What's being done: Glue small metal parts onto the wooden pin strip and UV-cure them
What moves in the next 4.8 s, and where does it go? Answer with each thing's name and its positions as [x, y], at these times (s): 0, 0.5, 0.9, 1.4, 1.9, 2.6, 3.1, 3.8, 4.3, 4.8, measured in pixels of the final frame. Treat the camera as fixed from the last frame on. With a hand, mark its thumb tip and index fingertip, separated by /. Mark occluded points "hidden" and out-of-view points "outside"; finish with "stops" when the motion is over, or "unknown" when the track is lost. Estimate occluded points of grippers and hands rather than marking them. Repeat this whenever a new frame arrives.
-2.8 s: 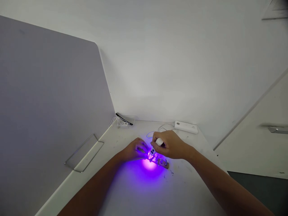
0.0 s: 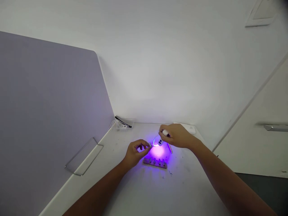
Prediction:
white handheld UV lamp: [163, 136] [160, 141] [161, 143] [160, 142] stops
right hand: [160, 134]/[162, 136] [158, 140]/[159, 141] [159, 148]/[158, 145] [162, 149]/[159, 146] [162, 148]/[159, 145] [162, 147]/[159, 145] [161, 146]/[159, 145] [159, 145]/[158, 140] stops

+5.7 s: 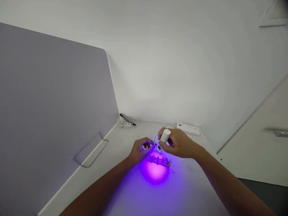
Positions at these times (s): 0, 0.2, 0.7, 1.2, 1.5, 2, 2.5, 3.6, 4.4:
white handheld UV lamp: [164, 140] [163, 133] [163, 140] [164, 133] [163, 141] [165, 132] [162, 134] [166, 133] [164, 132]
right hand: [160, 143]/[160, 141] [159, 136]/[161, 135] [159, 143]/[160, 141] [159, 136]/[162, 134] [158, 145]/[160, 144] [161, 136]/[163, 135] [157, 138]/[159, 136] [161, 136]/[166, 137] [159, 135]/[162, 134]

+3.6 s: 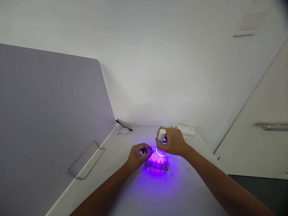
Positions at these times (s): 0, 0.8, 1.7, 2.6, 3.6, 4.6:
white handheld UV lamp: [161, 137] [160, 136] [161, 136] [159, 139] [161, 137] [159, 149]
right hand: [157, 140]/[161, 140] [155, 139]/[158, 137] [156, 139]/[159, 138] [155, 141]/[158, 140] [157, 144]/[157, 139] [156, 158]/[154, 153]

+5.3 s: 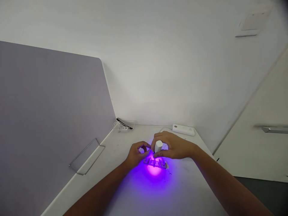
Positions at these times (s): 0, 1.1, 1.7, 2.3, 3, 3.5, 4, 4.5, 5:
white handheld UV lamp: [158, 148] [159, 134] [157, 140] [160, 144] [160, 138] [158, 140] [161, 144] [159, 141] [161, 146]
right hand: [154, 156]/[153, 153] [154, 140]/[155, 136] [151, 148]/[152, 141] [155, 154]/[155, 147] [154, 146]/[156, 141] [150, 148]/[152, 142] [156, 154]/[157, 148] [151, 147]/[153, 141] [156, 156]/[156, 150]

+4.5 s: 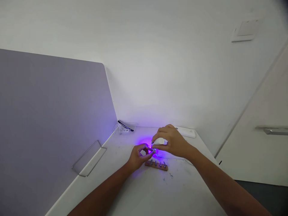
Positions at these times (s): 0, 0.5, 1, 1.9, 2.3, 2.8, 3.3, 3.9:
white handheld UV lamp: [159, 142] [161, 147] [160, 141] [160, 137] [164, 132] [168, 133] [172, 139] [181, 158]
nail tip on small metal holder: [153, 151] [153, 150] [153, 150] [153, 150] [152, 148] [151, 149] [151, 149] [161, 159]
left hand: [153, 152]/[153, 152] [153, 152]/[152, 151] [153, 152]/[153, 151] [153, 152]/[154, 151] [152, 150]/[152, 149] [152, 150]/[151, 150] [152, 152]/[153, 150] [162, 163]/[162, 162]
right hand: [152, 148]/[154, 143] [157, 157]/[157, 152] [153, 148]/[155, 144] [154, 143]/[156, 139] [160, 136]/[161, 134] [165, 136]/[166, 134] [168, 144]/[169, 138] [180, 160]/[181, 154]

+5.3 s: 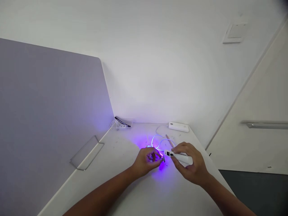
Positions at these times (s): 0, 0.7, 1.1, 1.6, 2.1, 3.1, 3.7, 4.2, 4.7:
white handheld UV lamp: [179, 157] [180, 160] [177, 172] [181, 162] [178, 166] [182, 173] [182, 172] [180, 165] [179, 176]
right hand: [175, 158]/[174, 153] [175, 159]/[176, 155] [172, 170]/[173, 168] [175, 164]/[176, 160] [174, 166]/[176, 161] [176, 173]/[176, 170] [175, 170]/[177, 170] [174, 161]/[178, 162] [171, 175]/[175, 173]

